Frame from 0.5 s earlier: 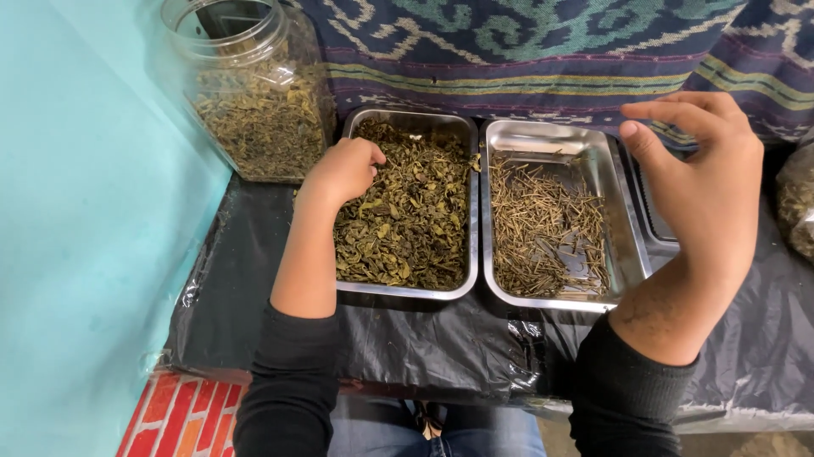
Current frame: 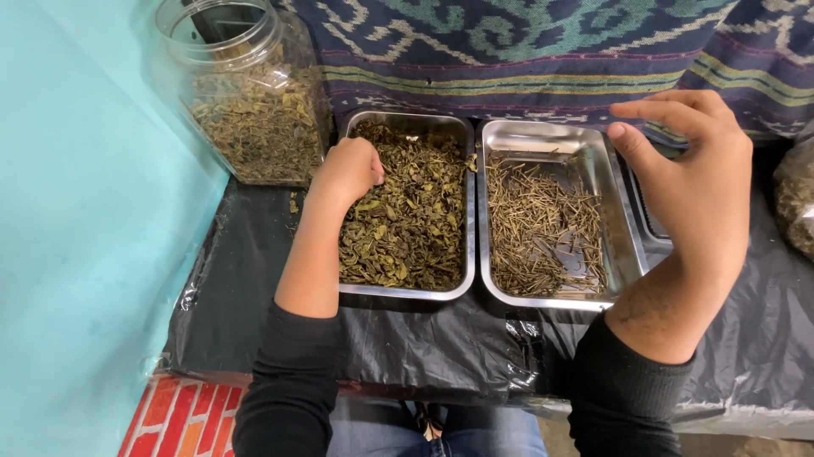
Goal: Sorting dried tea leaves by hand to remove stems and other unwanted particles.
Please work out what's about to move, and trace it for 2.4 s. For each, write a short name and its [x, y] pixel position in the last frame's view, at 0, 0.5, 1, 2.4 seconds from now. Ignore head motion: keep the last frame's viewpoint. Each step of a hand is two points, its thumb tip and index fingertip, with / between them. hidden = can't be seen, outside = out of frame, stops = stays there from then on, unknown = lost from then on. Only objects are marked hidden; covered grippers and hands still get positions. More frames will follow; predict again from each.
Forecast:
left hand: [374, 176]/[383, 186] [409, 153]/[421, 140] [444, 177]/[446, 170] [439, 180]/[431, 178]
right hand: [613, 124]/[620, 104] [570, 138]/[570, 122] [472, 177]/[483, 170] [448, 190]/[455, 190]

